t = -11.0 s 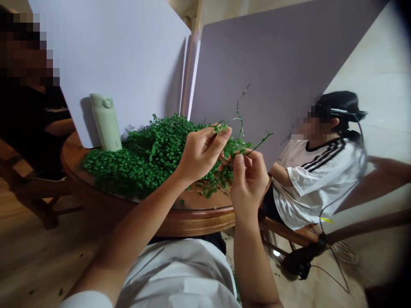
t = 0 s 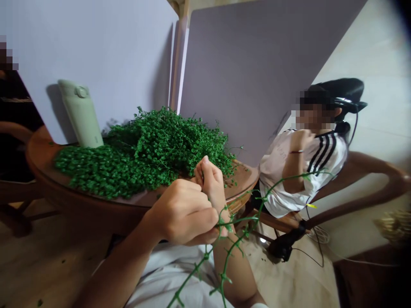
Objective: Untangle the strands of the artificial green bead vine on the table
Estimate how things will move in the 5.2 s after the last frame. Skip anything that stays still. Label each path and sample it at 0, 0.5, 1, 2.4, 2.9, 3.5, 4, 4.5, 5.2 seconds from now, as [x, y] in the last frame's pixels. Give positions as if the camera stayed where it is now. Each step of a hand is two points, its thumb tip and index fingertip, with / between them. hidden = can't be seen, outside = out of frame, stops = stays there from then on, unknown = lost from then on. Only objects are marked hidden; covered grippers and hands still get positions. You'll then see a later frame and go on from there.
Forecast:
green artificial vine sprig: [222, 227] [213, 218] hidden hidden hidden [134, 149] [164, 152] [166, 156] [169, 157]
right hand: [204, 154]/[203, 177] [210, 165]/[209, 185] [197, 173]/[206, 188] [177, 203]/[185, 205] [175, 193]/[181, 197] [175, 178]/[172, 169] [180, 170]/[176, 164] [178, 181]/[182, 177] [173, 178]/[178, 182]

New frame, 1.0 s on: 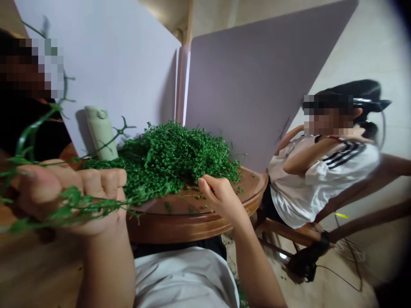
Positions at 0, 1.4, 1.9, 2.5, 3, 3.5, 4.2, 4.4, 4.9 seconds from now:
green artificial vine sprig: hidden hidden hidden [143, 161] [168, 163] [170, 166] [173, 167] [183, 172] [193, 173]
right hand: [199, 181]/[209, 195] [183, 210]/[191, 213] [181, 200]/[187, 204] [178, 186]/[176, 178] [182, 178]/[179, 172] [180, 189]/[185, 184] [177, 186]/[182, 189] [199, 167]/[185, 178] [210, 160]/[202, 173]

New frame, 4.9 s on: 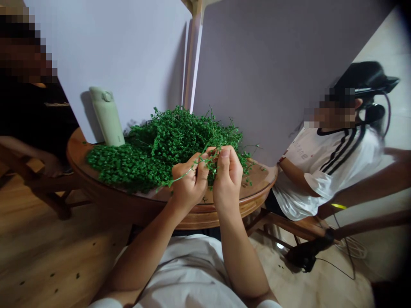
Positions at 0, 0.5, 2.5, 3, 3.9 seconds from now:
green artificial vine sprig: [204, 163] [209, 169] [158, 239] [115, 222] [128, 214]
left hand: [207, 159]/[211, 165] [215, 164]/[218, 175] [159, 219]/[147, 246] [116, 207]/[106, 231] [128, 199]/[119, 224]
right hand: [225, 148]/[214, 163] [234, 151]/[221, 173] [190, 245]/[198, 260] [186, 224]/[206, 234] [167, 150]/[166, 154]

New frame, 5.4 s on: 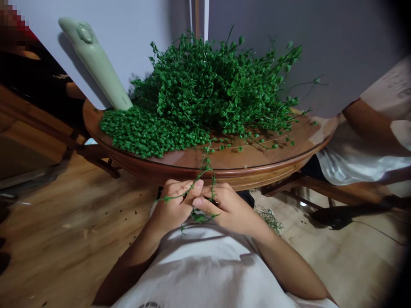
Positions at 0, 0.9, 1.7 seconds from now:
green artificial vine sprig: [196, 195] [144, 204] [157, 157]
left hand: [201, 183]/[191, 204] [143, 197]/[135, 218] [138, 127]/[152, 165]

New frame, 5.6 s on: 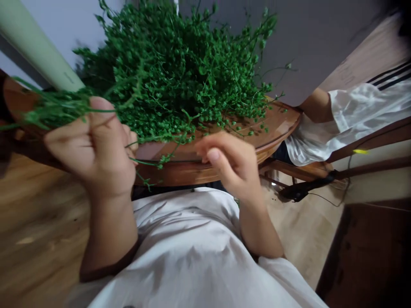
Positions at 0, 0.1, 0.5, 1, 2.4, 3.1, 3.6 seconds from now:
green artificial vine sprig: hidden [117, 122] [163, 132] hidden [64, 126] [67, 126] [147, 141]
right hand: [205, 154]/[192, 148] [194, 167]/[184, 159] [171, 184]/[171, 181] [213, 171]/[218, 191] [174, 191]/[185, 199] [203, 122]/[183, 91] [200, 143]/[191, 136]

